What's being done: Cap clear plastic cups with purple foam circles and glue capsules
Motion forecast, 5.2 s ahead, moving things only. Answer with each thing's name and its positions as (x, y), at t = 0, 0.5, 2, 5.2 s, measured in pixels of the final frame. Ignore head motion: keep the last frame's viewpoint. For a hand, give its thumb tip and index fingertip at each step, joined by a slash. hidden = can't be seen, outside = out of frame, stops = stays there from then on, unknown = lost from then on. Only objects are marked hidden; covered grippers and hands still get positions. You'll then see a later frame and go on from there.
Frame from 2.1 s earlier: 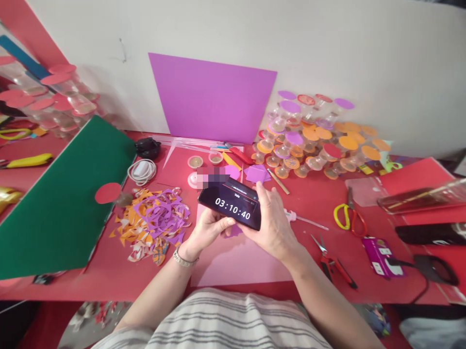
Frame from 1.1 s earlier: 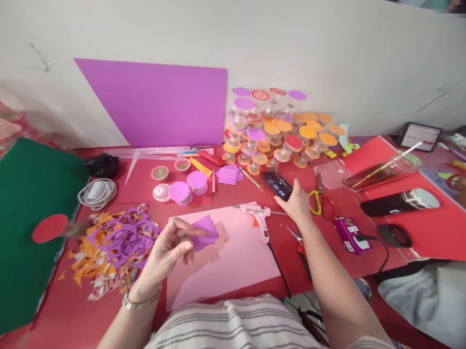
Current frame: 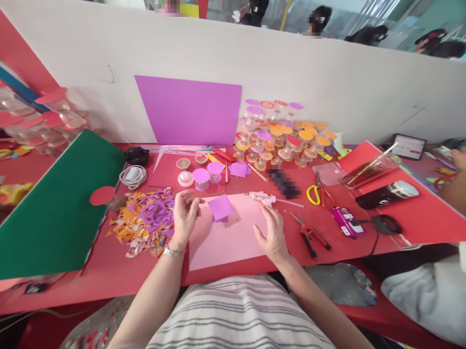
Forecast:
clear plastic cup hourglass with purple foam squares: (221, 208) (221, 208) (224, 212) (197, 200)
red and black handled scissors: (307, 232) (307, 232) (307, 232) (228, 210)
left hand: (200, 197)/(191, 195) (201, 207)/(204, 200) (219, 218)/(220, 219) (205, 198)/(200, 192)
right hand: (258, 223)/(263, 205) (247, 234)/(245, 219) (239, 230)/(237, 210) (223, 219)/(220, 212)

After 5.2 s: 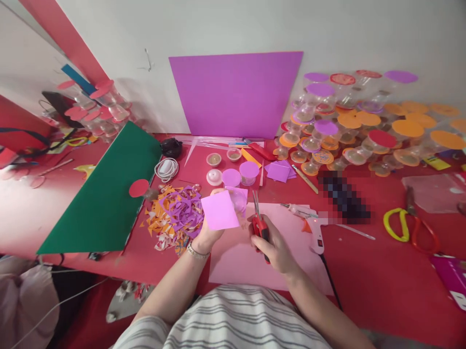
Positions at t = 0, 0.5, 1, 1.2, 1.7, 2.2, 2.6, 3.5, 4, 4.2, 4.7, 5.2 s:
clear plastic cup hourglass with purple foam squares: (224, 209) (228, 216) (233, 218) (232, 219) (231, 219) (231, 217) (231, 222) (225, 224) (223, 222) (222, 221) (226, 221) (226, 220)
red and black handled scissors: (259, 225) (256, 228) (259, 229) (258, 229) (259, 229) (257, 229) stops
left hand: (233, 205)/(228, 196) (240, 211)/(234, 201) (245, 219)/(233, 202) (245, 220)/(231, 204) (241, 215)/(230, 204) (236, 205)/(231, 204) (237, 215)/(234, 207) (230, 216)/(235, 209) (228, 217)/(234, 208) (228, 217)/(234, 207) (231, 213)/(234, 205) (232, 213)/(235, 206)
right hand: (251, 236)/(249, 226) (248, 241)/(247, 232) (250, 241)/(251, 236) (250, 240)/(250, 235) (248, 240)/(248, 235) (247, 239)/(246, 234) (247, 242)/(247, 235) (248, 246)/(241, 237) (246, 245)/(245, 242) (247, 245)/(245, 242) (247, 244)/(248, 239) (247, 243)/(251, 243)

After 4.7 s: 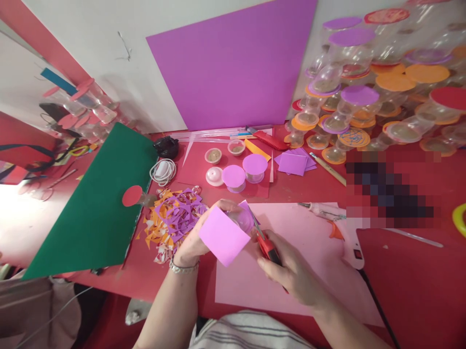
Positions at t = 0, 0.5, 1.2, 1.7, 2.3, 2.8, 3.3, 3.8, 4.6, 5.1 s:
clear plastic cup hourglass with purple foam squares: (227, 233) (228, 232) (229, 228) (229, 227) (229, 226) (226, 230) (224, 226) (226, 225) (224, 222) (223, 222)
purple foam trimming strip: hidden hidden hidden hidden hidden hidden hidden (255, 215) (258, 220) (261, 222)
right hand: (258, 260)/(258, 252) (257, 258)/(262, 257) (256, 253)/(256, 248) (254, 255)/(259, 251) (255, 254)/(254, 247) (256, 258)/(251, 248) (255, 256)/(253, 250) (256, 257)/(257, 253) (260, 262)/(254, 249) (259, 261)/(250, 246)

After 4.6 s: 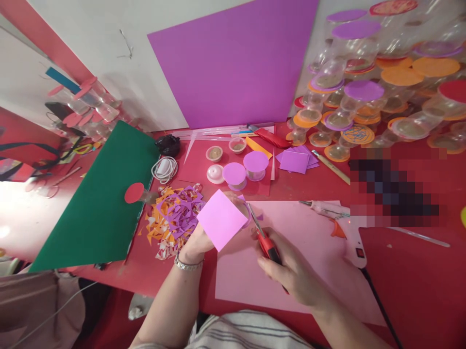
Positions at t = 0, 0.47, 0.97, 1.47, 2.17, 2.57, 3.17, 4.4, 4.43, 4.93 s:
clear plastic cup hourglass with purple foam squares: (224, 219) (223, 219) (221, 218) (219, 217) (227, 225) (230, 226) (233, 226) (229, 228) (229, 228) (227, 222)

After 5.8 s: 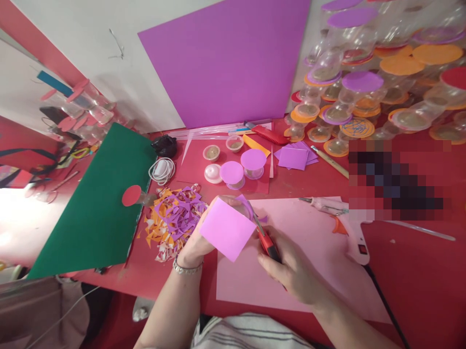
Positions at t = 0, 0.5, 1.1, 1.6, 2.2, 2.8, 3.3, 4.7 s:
clear plastic cup hourglass with purple foam squares: (229, 227) (225, 225) (227, 226) (230, 222) (227, 221) (229, 226) (225, 223) (225, 216)

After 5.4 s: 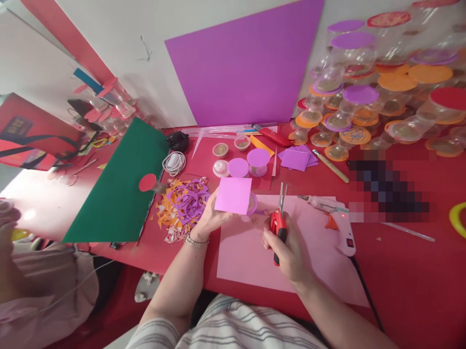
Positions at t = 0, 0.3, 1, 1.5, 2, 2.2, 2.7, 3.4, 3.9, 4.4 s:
clear plastic cup hourglass with purple foam squares: (235, 197) (227, 192) (278, 241) stops
red and black handled scissors: (279, 222) (290, 225) (351, 226) (399, 223) (440, 214) (431, 212) (412, 210) (395, 209) (389, 208) (385, 210)
purple foam trimming strip: (258, 211) (258, 211) (258, 211) (258, 211) (261, 213) (262, 212) hidden hidden hidden (291, 223)
left hand: (245, 214)/(235, 194) (241, 207)/(233, 190) (262, 231)/(266, 221) (255, 229)/(262, 219) (256, 214)/(254, 212) (254, 213)/(255, 211) (263, 210)/(257, 212) (281, 211)/(279, 213) (285, 216)/(287, 215) (282, 216)/(288, 218)
right hand: (263, 228)/(269, 227) (271, 227)/(276, 219) (324, 229)/(327, 208) (348, 226)/(369, 196) (379, 210)/(415, 196) (373, 210)/(409, 192) (358, 210)/(390, 189) (351, 208)/(382, 189) (347, 209)/(375, 188) (341, 210)/(369, 187)

